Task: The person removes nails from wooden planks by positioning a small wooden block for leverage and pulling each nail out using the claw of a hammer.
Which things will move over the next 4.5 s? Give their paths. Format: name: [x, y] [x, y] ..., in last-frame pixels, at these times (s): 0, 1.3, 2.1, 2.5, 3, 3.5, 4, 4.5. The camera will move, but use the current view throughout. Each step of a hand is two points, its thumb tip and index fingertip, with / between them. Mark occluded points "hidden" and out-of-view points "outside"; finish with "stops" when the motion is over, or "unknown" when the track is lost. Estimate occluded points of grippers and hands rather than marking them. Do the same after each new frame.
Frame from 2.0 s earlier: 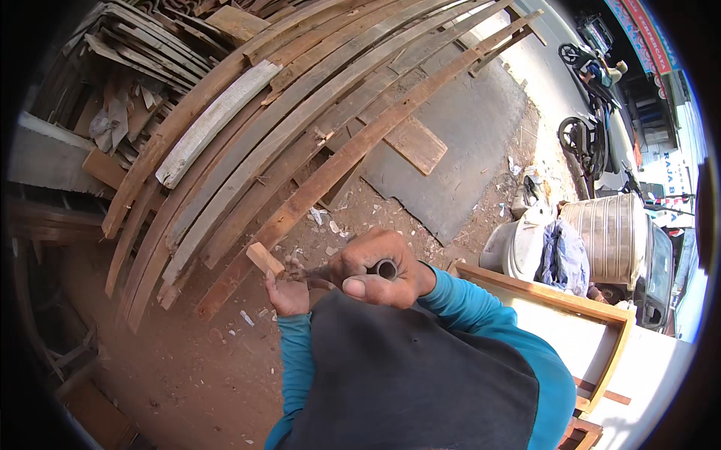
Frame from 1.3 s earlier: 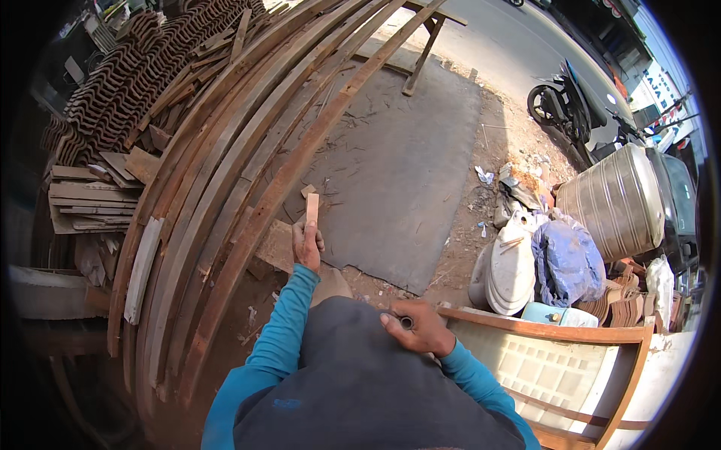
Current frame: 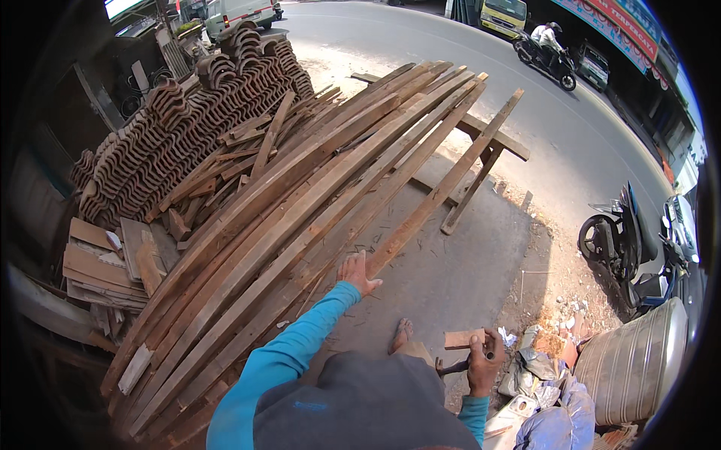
claw hammer with pipe handle: [464, 365] [463, 259] [430, 238] [485, 209] [473, 137] [477, 160] [474, 166] [445, 205]
small wooden block: [463, 339] [447, 243] [409, 243] [452, 236] [422, 227] [420, 240] [471, 213] [474, 191]
long reddish-brown wooden plank: [366, 270] [361, 294] [365, 272] [416, 244] stops
left hand: [381, 277]/[364, 247] [314, 340]/[305, 321] [389, 274]/[369, 248] [463, 245]/[446, 235] [430, 233]/[415, 229] [428, 247]/[410, 241] [481, 214]/[464, 220] [483, 194]/[468, 196]
right hand: [476, 337]/[485, 329] [454, 240]/[460, 230] [413, 243]/[413, 233] [470, 210]/[464, 201] [481, 116]/[473, 123] [465, 143]/[465, 148] [458, 177]/[459, 173] [416, 240]/[420, 228]

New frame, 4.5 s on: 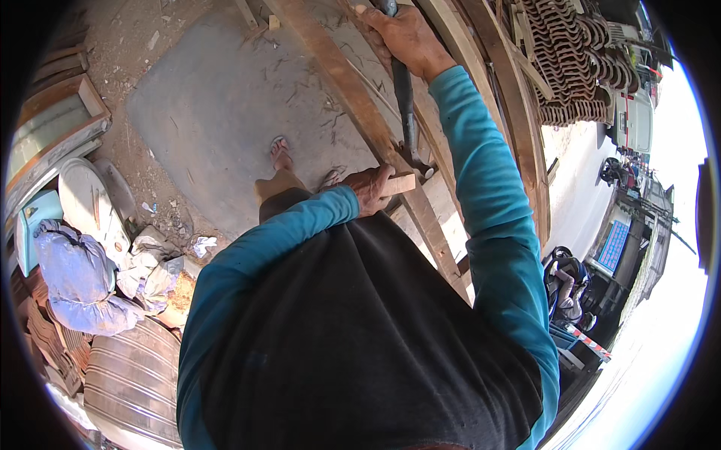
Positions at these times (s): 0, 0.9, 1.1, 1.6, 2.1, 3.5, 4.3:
claw hammer with pipe handle: [403, 90] [451, 142] [476, 162] [501, 151] [509, 185] [529, 154] [519, 218]
small wooden block: [395, 186] [390, 157] [399, 161] [406, 162] [400, 162] [391, 166] [408, 187]
left hand: [388, 199]/[391, 173] [389, 168]/[379, 153] [397, 171]/[388, 157] [401, 176]/[393, 160] [399, 167]/[390, 153] [393, 175]/[387, 160] [403, 193]/[399, 180]
right hand: [363, 12]/[378, 37] [459, 75]/[455, 86] [481, 108]/[483, 119] [536, 95]/[496, 115] [521, 146]/[506, 148] [527, 162]/[521, 174] [549, 210]/[540, 216]

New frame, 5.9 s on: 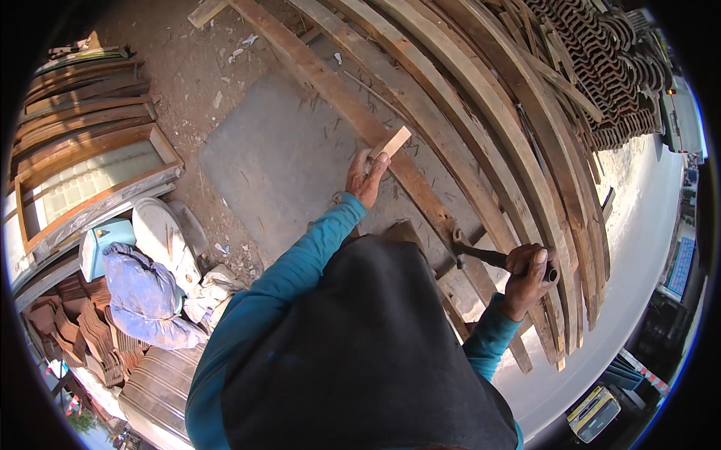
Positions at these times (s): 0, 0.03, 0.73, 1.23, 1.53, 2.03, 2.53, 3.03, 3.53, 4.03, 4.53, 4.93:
claw hammer with pipe handle: [493, 258] [491, 256] [409, 116] [289, 45] [285, 46] [273, 24] [202, 21] outside [278, 13] [303, 36] [261, 10] [269, 15]
small wooden block: [391, 145] [383, 147] [320, 132] [284, 115] [265, 56] [266, 39] [278, 32] [348, 100] [360, 111] [369, 110] stops
left hand: [388, 158]/[382, 153] [378, 156]/[374, 153] [317, 140]/[311, 139] [265, 105]/[268, 110] [248, 50]/[253, 59] [264, 23]/[255, 39] [273, 24]/[265, 37] [320, 98]/[304, 88] [332, 102]/[318, 82] [327, 102]/[317, 81] [332, 106]/[320, 85] [297, 31]/[275, 49]
right hand: [545, 249]/[532, 263] [545, 247]/[531, 261] [416, 135]/[426, 136] [261, 103]/[264, 91] [255, 106]/[265, 90] [245, 72]/[251, 55] [190, 33]/[206, 28] outside outside [250, 5]/[269, 1] outside outside

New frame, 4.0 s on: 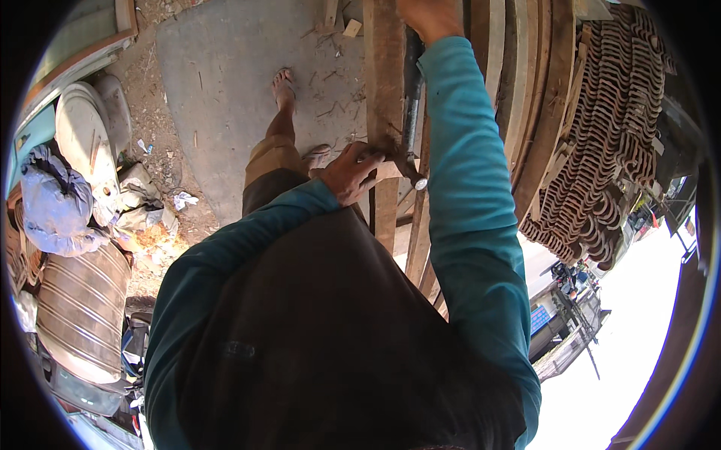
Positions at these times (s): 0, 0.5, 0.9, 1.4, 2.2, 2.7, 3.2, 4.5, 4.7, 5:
claw hammer with pipe handle: [412, 90] [441, 106] [439, 128] [441, 183] [457, 194] [469, 259] [477, 299] [460, 317] [465, 308] [487, 297]
long reddish-brown wooden plank: [384, 84] [384, 84] [379, 115] [378, 119] [391, 127] [379, 128] [373, 126] [377, 99] stops
left hand: [372, 179]/[382, 157] [373, 184]/[379, 156] [409, 62]/[358, 38] [399, 55]/[358, 38] [414, 82]/[372, 52] [416, 83]/[383, 56] [406, 84]/[374, 56] [392, 188]/[402, 174] [385, 181]/[393, 164] [387, 176]/[393, 157]
right hand: outside outside/[472, 13] outside/[475, 12] [491, 68]/[471, 95] [520, 90]/[502, 123] [543, 224]/[528, 215] [524, 271]/[513, 269] [482, 334]/[474, 326] [500, 318]/[487, 307] [548, 285]/[525, 280]

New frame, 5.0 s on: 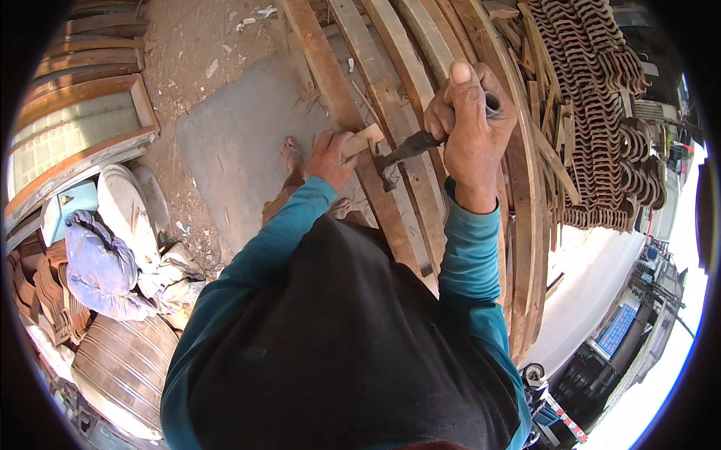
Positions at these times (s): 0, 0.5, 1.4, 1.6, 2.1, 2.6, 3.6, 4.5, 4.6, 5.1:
claw hammer with pipe handle: [417, 144] [351, 69] [405, 98] [411, 121] [394, 106] [435, 162] [472, 211] [468, 285] [457, 314] [419, 369]
small wooden block: [360, 142] [349, 136] [366, 146] [366, 146] [366, 146] [366, 146] [399, 143] [437, 142] [415, 148] [418, 206]
long reddish-brown wooden plank: [342, 109] [342, 109] [348, 120] [355, 143] [348, 120] [336, 115] [374, 172] stops
left hand: [356, 157]/[350, 134] [354, 158]/[346, 137] [358, 85]/[313, 80] [357, 92]/[314, 84] [351, 74]/[309, 67] [349, 67]/[314, 67] [364, 129]/[366, 92] [409, 127]/[424, 106] [386, 132]/[405, 108] [391, 172]/[406, 153]
right hand: [464, 69]/[458, 105] outside/[345, 15] [410, 33]/[422, 65] [411, 32]/[422, 59] [459, 99]/[467, 129] [477, 151]/[474, 172] [501, 249]/[489, 244] [469, 277]/[460, 286] [457, 309]/[447, 316] [427, 367]/[416, 369]

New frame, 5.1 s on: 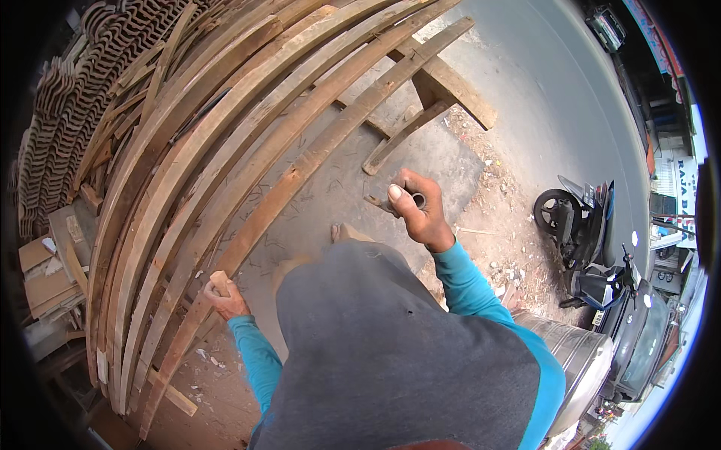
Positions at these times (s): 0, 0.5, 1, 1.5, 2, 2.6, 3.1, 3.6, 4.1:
claw hammer with pipe handle: [397, 205] [420, 217] [434, 166] [464, 132] [485, 123] [493, 15] [497, 31] [499, 37] [499, 25]
small wooden block: [221, 283] [339, 215] [351, 165] [356, 167] [313, 183] [349, 196] [420, 117] [412, 86] [419, 78]
long reddish-brown wooden plank: [259, 223] [259, 223] [301, 193] [303, 190] [295, 163] [398, 77] stops
left hand: [226, 283]/[208, 278] [342, 195]/[340, 192] [325, 150]/[344, 152] [326, 157]/[338, 155] [280, 174]/[293, 170] [333, 194]/[333, 195] [422, 118]/[403, 120] [418, 88]/[403, 98] [427, 80]/[412, 87]
right hand: [388, 195]/[400, 205] [436, 185]/[437, 203] [432, 139]/[437, 156] [450, 124]/[458, 137] [492, 103]/[492, 121] [497, 13]/[494, 22] [518, 28]/[513, 35] [519, 25]/[513, 34] [511, 5]/[507, 15]

